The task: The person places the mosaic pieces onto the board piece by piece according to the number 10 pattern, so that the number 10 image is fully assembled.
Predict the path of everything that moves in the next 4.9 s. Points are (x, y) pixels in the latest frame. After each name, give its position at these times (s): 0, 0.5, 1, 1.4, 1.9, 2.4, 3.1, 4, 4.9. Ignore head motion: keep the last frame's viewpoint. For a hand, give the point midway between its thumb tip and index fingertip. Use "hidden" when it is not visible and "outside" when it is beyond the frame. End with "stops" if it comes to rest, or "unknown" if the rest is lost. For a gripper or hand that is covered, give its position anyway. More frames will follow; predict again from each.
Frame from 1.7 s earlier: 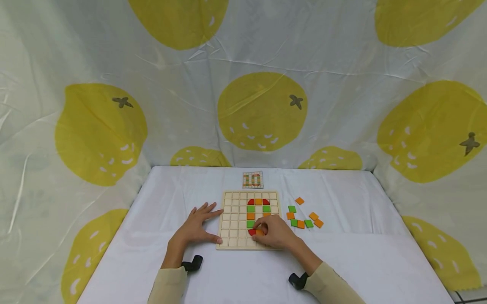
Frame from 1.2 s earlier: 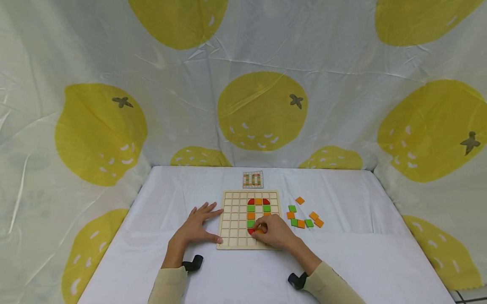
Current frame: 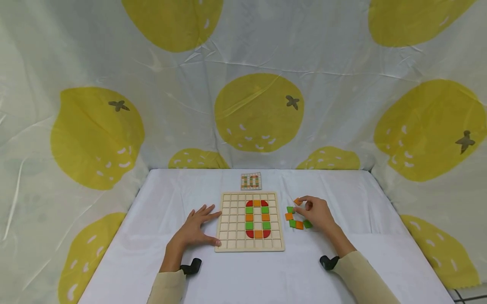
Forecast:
orange square mosaic tile: (298, 202) (298, 201) (298, 201) (294, 199) (270, 198) (239, 202) (226, 204) stops
right hand: (291, 207) (296, 205) (297, 204) (291, 202) (266, 200) (236, 203) (222, 204) (235, 201) (281, 206)

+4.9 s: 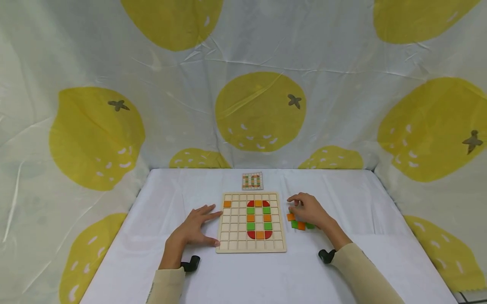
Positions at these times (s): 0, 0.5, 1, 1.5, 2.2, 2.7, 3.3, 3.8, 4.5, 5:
green square mosaic tile: (292, 210) (292, 210) (293, 210) (294, 206) (273, 199) (248, 201) (236, 203) stops
right hand: (283, 207) (290, 211) (290, 212) (290, 208) (269, 201) (245, 204) (232, 204) (231, 204) (257, 204) (288, 210)

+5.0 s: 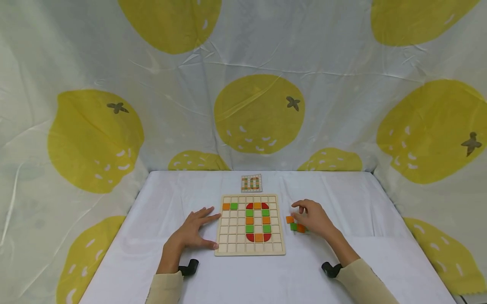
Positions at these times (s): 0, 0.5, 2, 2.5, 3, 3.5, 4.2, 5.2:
orange square mosaic tile: hidden hidden (319, 223) (300, 213) (274, 205) (254, 206) (237, 213) (234, 214)
right hand: (287, 212) (307, 221) (317, 225) (296, 214) (269, 208) (249, 209) (232, 213) (229, 214)

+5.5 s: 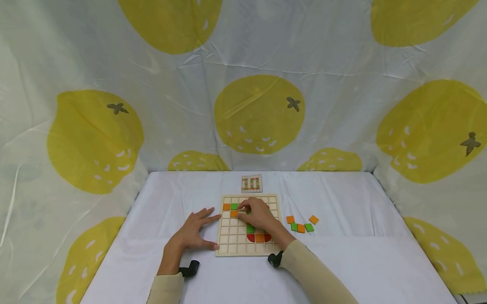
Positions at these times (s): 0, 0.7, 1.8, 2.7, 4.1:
green square mosaic tile: (309, 227) (309, 227) (309, 227) (309, 228) (278, 210)
right hand: (232, 213) (260, 212) (304, 228) (308, 230) (274, 213)

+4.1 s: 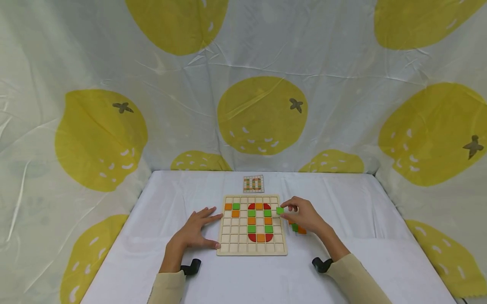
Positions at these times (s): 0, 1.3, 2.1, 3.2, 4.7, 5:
green square mosaic tile: (280, 210) (236, 220) stops
right hand: (275, 213) (231, 222) (232, 220) (287, 216) (313, 224) (313, 223)

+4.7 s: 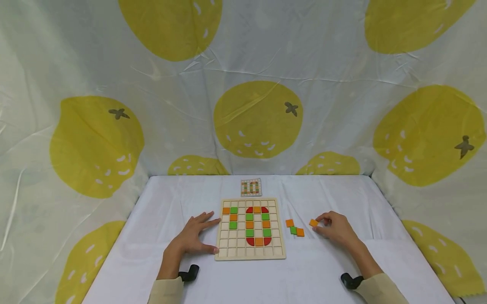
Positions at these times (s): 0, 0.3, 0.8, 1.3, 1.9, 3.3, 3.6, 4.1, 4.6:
orange square mosaic tile: (314, 223) (313, 223) (300, 216) (280, 214) (254, 218) (233, 232) stops
right hand: (311, 226) (311, 225) (297, 218) (275, 217) (250, 222) (229, 234) (228, 235) (234, 231) (256, 224)

